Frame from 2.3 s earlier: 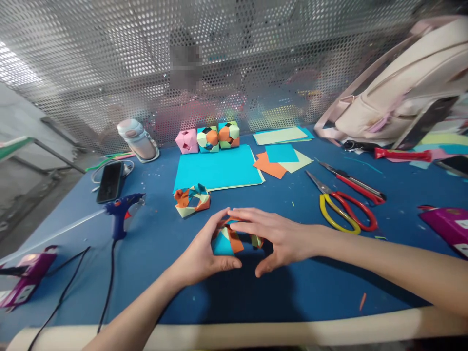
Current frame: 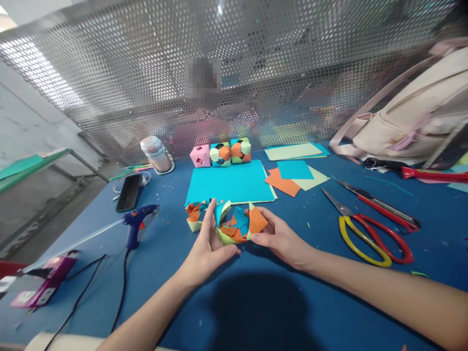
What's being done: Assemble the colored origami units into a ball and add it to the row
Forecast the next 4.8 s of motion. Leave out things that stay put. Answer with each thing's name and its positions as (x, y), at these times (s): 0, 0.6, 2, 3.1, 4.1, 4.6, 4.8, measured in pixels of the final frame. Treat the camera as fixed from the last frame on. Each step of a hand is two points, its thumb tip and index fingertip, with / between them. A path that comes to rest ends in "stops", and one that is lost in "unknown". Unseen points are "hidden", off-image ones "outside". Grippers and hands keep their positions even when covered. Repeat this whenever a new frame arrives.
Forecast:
orange, teal and lime origami half-ball: (240, 222) (240, 227) (236, 245) (236, 241) (243, 238) (246, 243) (246, 247)
left hand: (238, 243)/(214, 197) (238, 248)/(218, 206) (236, 249)/(220, 216) (228, 240)/(226, 225) (236, 262)/(231, 219) (245, 269)/(230, 219) (249, 277)/(231, 220)
right hand: (249, 237)/(246, 216) (249, 244)/(244, 217) (241, 273)/(237, 226) (242, 256)/(241, 220) (247, 252)/(240, 218) (245, 262)/(240, 223) (244, 265)/(239, 226)

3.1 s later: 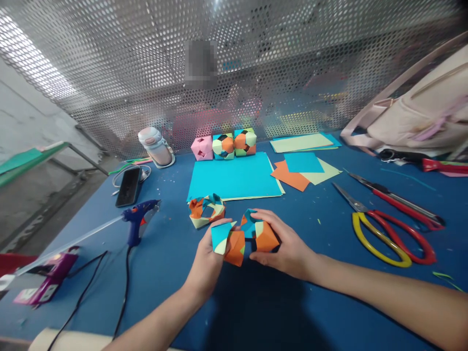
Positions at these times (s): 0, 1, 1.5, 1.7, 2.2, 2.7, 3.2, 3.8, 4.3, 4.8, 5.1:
orange, teal and lime origami half-ball: (243, 239) (250, 236) (253, 242) (254, 246) (251, 239) (247, 244) (249, 245) (247, 247) (247, 251) (245, 240) (244, 238)
left hand: (234, 239)/(231, 222) (244, 263)/(237, 216) (254, 271)/(235, 215) (258, 279)/(237, 217) (237, 262)/(232, 215) (236, 262)/(238, 217) (239, 267)/(237, 218) (245, 269)/(238, 219) (259, 274)/(238, 219) (255, 271)/(230, 216) (256, 268)/(229, 216)
right hand: (249, 256)/(248, 217) (253, 250)/(246, 215) (253, 261)/(246, 221) (252, 265)/(246, 223) (265, 249)/(251, 215) (271, 235)/(250, 226) (271, 256)/(246, 227) (268, 259)/(246, 231) (262, 263)/(240, 231) (260, 269)/(248, 216) (258, 254)/(247, 213)

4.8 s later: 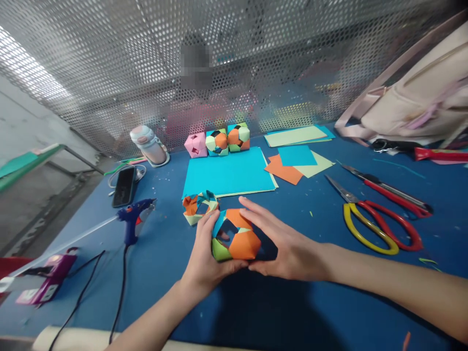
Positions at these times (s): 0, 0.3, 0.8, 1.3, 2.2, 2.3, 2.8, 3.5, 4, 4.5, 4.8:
orange, teal and lime origami half-ball: (235, 235) (234, 233) (238, 242) (237, 240) (237, 242) (237, 243) (238, 250) (236, 246) (233, 250) (202, 213) (188, 190)
left hand: (246, 264)/(221, 212) (247, 261)/(220, 213) (253, 264)/(229, 216) (254, 258)/(231, 214) (243, 249)/(233, 221) (242, 247)/(233, 221) (220, 233)/(227, 224) (227, 277)/(227, 216) (225, 278)/(230, 221) (201, 234)/(190, 194) (176, 186)/(180, 175)
right hand: (250, 262)/(237, 211) (247, 248)/(238, 209) (246, 242)/(235, 213) (245, 243)/(233, 212) (252, 268)/(231, 218) (252, 271)/(232, 219) (248, 282)/(233, 225) (249, 274)/(234, 222) (252, 278)/(234, 223) (210, 222)/(202, 189) (190, 182)/(189, 179)

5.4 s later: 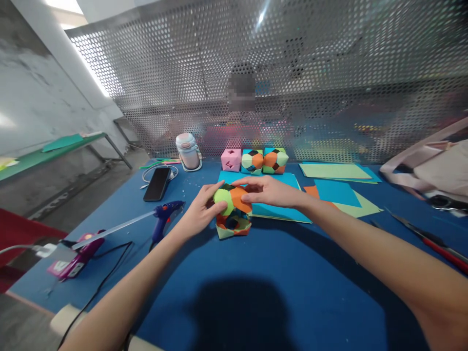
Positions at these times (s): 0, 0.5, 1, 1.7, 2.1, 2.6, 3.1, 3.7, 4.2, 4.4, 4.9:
orange, teal and lime origami half-ball: (231, 200) (234, 201) (237, 207) (239, 211) (239, 213) (237, 213) (234, 214) stops
orange, teal and pale green origami ring: (233, 226) (233, 226) (233, 226) (233, 226) (233, 226) (233, 226) (240, 234) (239, 236) stops
left hand: (225, 202)/(227, 182) (230, 203)/(231, 182) (234, 211)/(237, 186) (238, 215)/(242, 192) (240, 219)/(244, 195) (240, 221)/(242, 194) (240, 227)/(241, 198) (240, 232)/(239, 198) (240, 231)/(235, 196) stops
right hand: (239, 200)/(229, 187) (242, 202)/(230, 188) (245, 212)/(234, 191) (247, 222)/(238, 196) (248, 225)/(238, 198) (246, 223)/(237, 202) (248, 229)/(236, 205) (245, 230)/(236, 205) stops

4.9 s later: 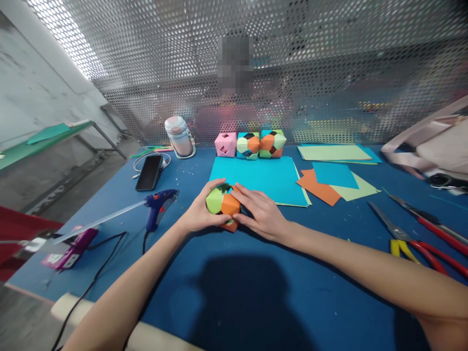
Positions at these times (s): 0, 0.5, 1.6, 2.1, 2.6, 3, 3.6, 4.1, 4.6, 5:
orange, teal and pale green origami ring: (230, 225) (229, 226) (227, 225) (225, 225) (225, 224) (225, 226) (227, 229) (228, 229) (227, 231) (219, 226)
left hand: (232, 218)/(226, 182) (232, 218)/(227, 183) (231, 218)/(225, 184) (230, 217)/(223, 183) (229, 216)/(222, 182) (229, 218)/(224, 186) (230, 226)/(227, 192) (232, 230)/(230, 192) (231, 231)/(229, 191) (227, 234)/(222, 189)
right hand: (234, 216)/(228, 193) (235, 219)/(229, 194) (237, 218)/(231, 190) (235, 215)/(229, 188) (236, 212)/(228, 187) (236, 214)/(228, 188) (237, 221)/(229, 193) (239, 224)/(229, 198) (237, 224)/(226, 204) (240, 224)/(225, 215)

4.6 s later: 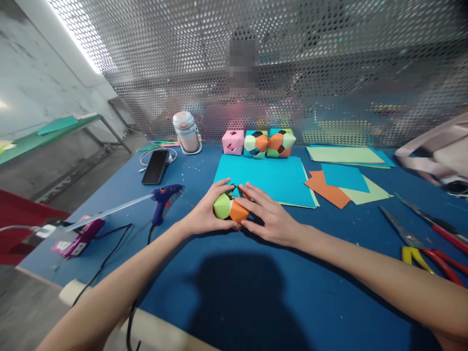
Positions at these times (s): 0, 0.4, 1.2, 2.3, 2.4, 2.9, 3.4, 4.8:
orange, teal and lime origami half-ball: (231, 207) (231, 205) (231, 203) (246, 206) (250, 206) (262, 211) (270, 218) (280, 219)
orange, teal and pale green origami ring: (235, 227) (227, 222) (225, 222) (236, 223) (239, 224) (250, 226) (256, 229) (259, 229)
left hand: (237, 228)/(237, 188) (233, 231)/(230, 185) (224, 225)/(221, 192) (232, 222)/(230, 210) (235, 221)/(234, 209) (248, 219)/(252, 203) (258, 221)/(260, 208) (251, 215)/(255, 213)
right hand: (244, 221)/(233, 201) (246, 221)/(231, 212) (225, 210)/(220, 190) (249, 209)/(247, 197) (254, 209)/(253, 197) (266, 212)/(267, 191) (262, 228)/(265, 199) (279, 228)/(282, 207)

